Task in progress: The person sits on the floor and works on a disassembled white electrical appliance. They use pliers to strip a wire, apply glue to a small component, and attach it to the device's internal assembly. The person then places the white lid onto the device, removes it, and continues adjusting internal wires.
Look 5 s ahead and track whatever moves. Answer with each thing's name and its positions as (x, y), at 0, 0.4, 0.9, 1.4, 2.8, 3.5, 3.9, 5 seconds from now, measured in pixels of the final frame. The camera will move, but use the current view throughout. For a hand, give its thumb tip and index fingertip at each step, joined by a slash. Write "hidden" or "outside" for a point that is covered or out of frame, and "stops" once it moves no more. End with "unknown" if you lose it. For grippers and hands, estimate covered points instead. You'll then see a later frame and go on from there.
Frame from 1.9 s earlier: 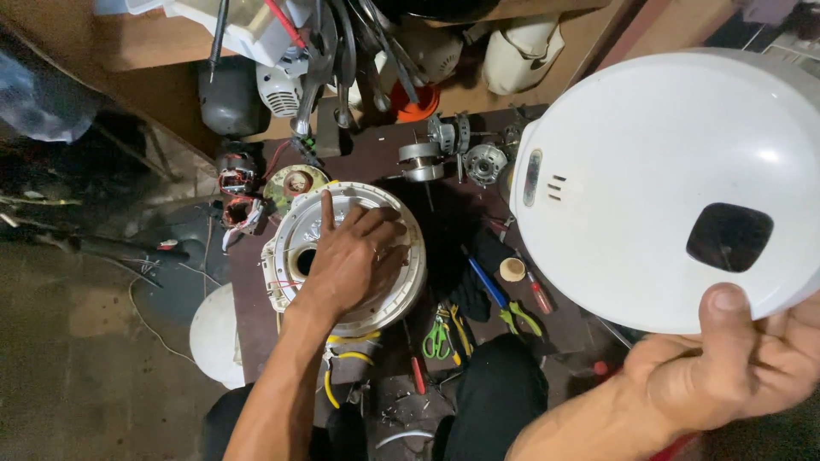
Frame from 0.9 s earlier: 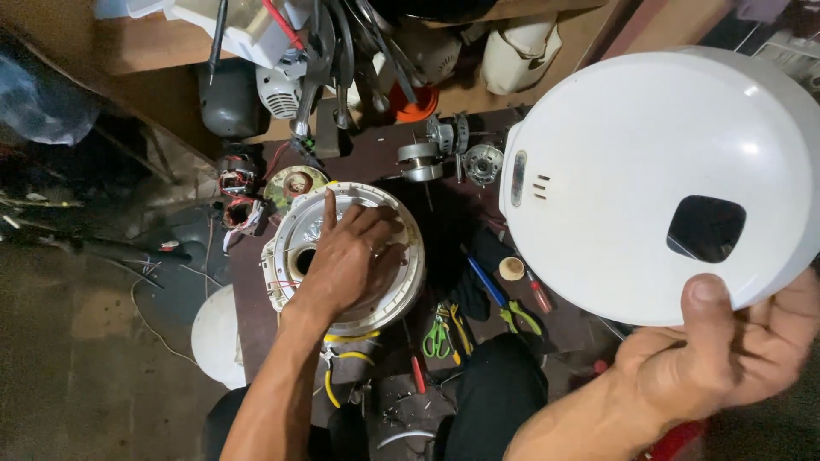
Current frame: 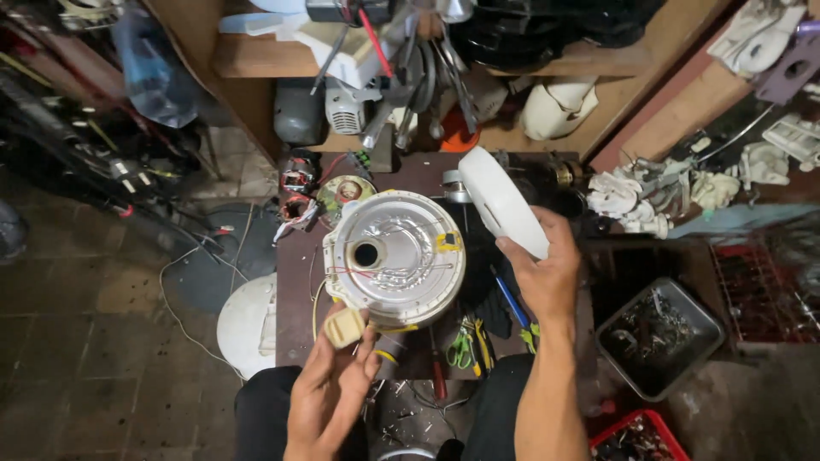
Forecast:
white cooker lid: (502, 202) (439, 172) (416, 164) stops
small beige plastic button: (343, 328) (309, 386) (294, 392) (289, 389) (297, 373) (319, 373) (338, 370) hidden
small white glue bottle: hidden (361, 335) (361, 335) (361, 335) (473, 243) (472, 236) (471, 234) (462, 220)
left hand: (325, 337)/(343, 304) (290, 396)/(307, 366) (274, 402)/(292, 370) (276, 406)/(285, 372) (283, 387)/(296, 357) (304, 384)/(315, 356) (325, 380)/(334, 352) (450, 280)/(442, 287)
right hand: (505, 240)/(530, 213) (446, 201)/(444, 164) (409, 184)/(400, 168) (370, 354)/(380, 348) (481, 252)/(474, 234) (484, 242)/(472, 227) (485, 238)/(474, 223) (459, 227)/(462, 215)

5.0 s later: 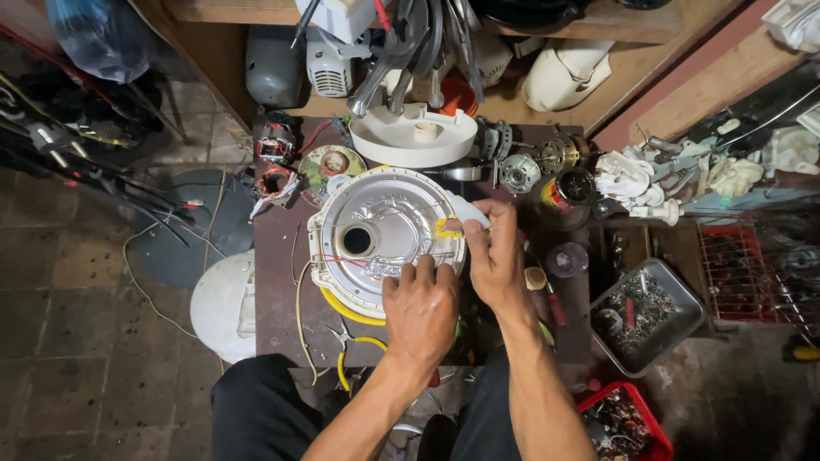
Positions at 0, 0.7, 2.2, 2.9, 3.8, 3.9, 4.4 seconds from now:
small white glue bottle: (469, 213) (493, 196) (460, 199) (454, 206) (459, 211) (464, 209) (495, 201)
left hand: (453, 279)/(445, 286) (454, 285)/(444, 287) (436, 281)/(409, 269) stops
right hand: (468, 223)/(471, 208) (495, 213)/(499, 195) (477, 200)/(464, 186) (473, 207)/(462, 192) (475, 212)/(465, 197) (480, 211)/(471, 197) (498, 219)/(501, 197)

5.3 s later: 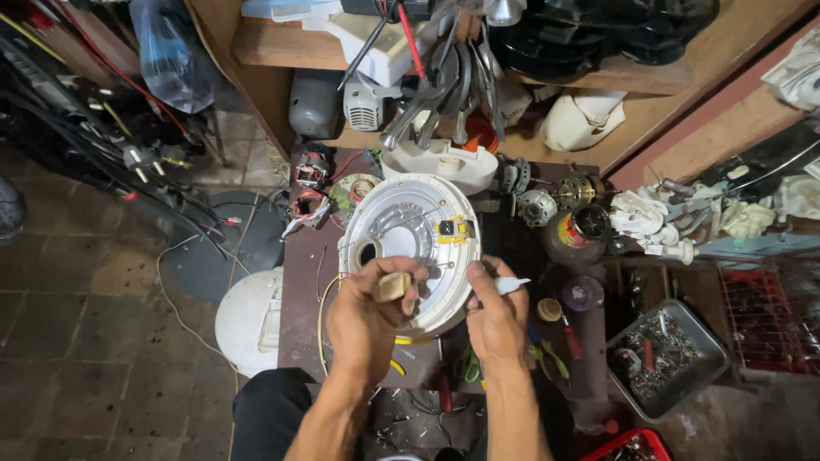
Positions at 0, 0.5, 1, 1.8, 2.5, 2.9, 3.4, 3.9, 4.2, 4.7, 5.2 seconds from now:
small beige plastic button: (392, 286) (411, 231) (442, 224) (446, 230) stops
left hand: (383, 277)/(410, 263) (435, 255)/(409, 216) (465, 247)/(441, 209) (468, 254)/(453, 217) (457, 249)/(449, 224) (453, 245)/(452, 231) (451, 248)/(449, 235) stops

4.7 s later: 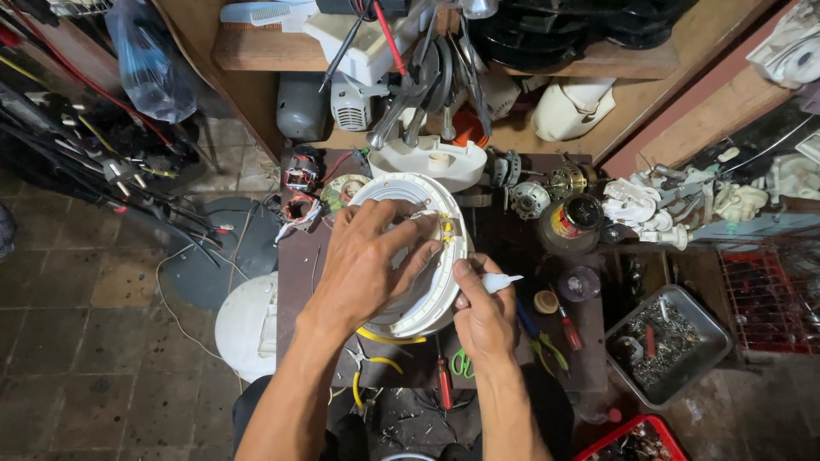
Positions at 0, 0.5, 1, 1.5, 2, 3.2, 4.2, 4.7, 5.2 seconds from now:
left hand: (433, 247)/(428, 237) (434, 245)/(430, 235) (445, 260)/(437, 227) (435, 232)/(438, 217) (436, 230)/(402, 204) (432, 229)/(401, 206) (437, 249)/(421, 217) (435, 250)/(419, 224) (446, 266)/(422, 239)

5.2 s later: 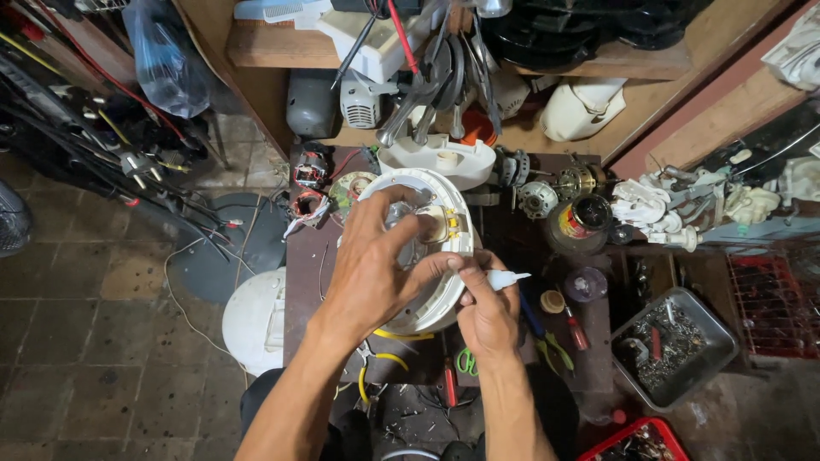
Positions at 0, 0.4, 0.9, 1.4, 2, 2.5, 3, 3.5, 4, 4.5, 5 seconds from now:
left hand: (456, 261)/(433, 234) (460, 268)/(436, 235) (466, 275)/(437, 238) (464, 275)/(436, 235) (466, 276)/(434, 233) (465, 280)/(435, 233) (468, 278)/(437, 231) (468, 280)/(438, 232) (467, 282)/(439, 233) (468, 279)/(439, 230) (449, 228)/(431, 235)

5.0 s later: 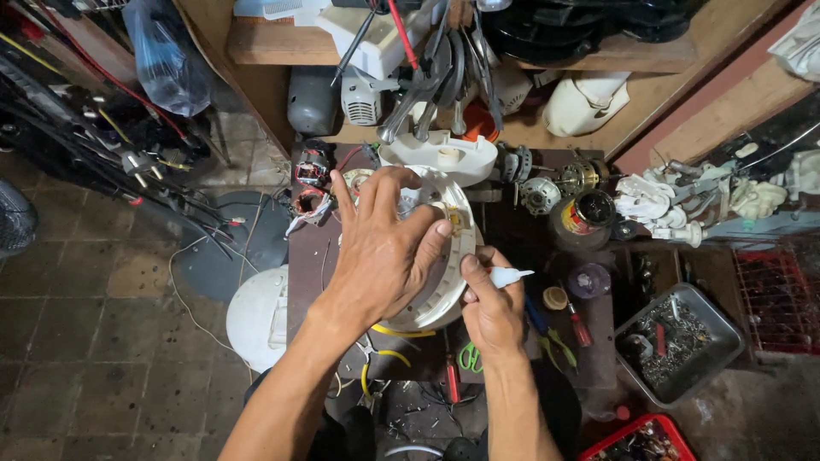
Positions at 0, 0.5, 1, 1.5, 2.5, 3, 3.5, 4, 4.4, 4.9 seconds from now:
small beige plastic button: (437, 214) (438, 212) (466, 244) stops
small white glue bottle: (507, 275) (507, 276) (513, 273) (523, 272) (518, 280) (501, 281) (501, 281) (519, 277) (424, 415) outside
left hand: (447, 226)/(429, 233) (447, 223)/(430, 232) (431, 243)/(427, 221) (447, 292)/(418, 241) (452, 296)/(426, 248) (452, 295)/(434, 247) (452, 296)/(426, 245) (347, 345)/(327, 329) outside/(345, 431) outside/(341, 449)
right hand: (466, 257)/(466, 262) (467, 256)/(467, 262) (471, 256)/(472, 258) (482, 265)/(481, 260) (484, 273)/(492, 239) (478, 276)/(472, 245) (477, 274)/(474, 245) (494, 278)/(506, 257) (414, 425)/(426, 405) outside/(396, 452)

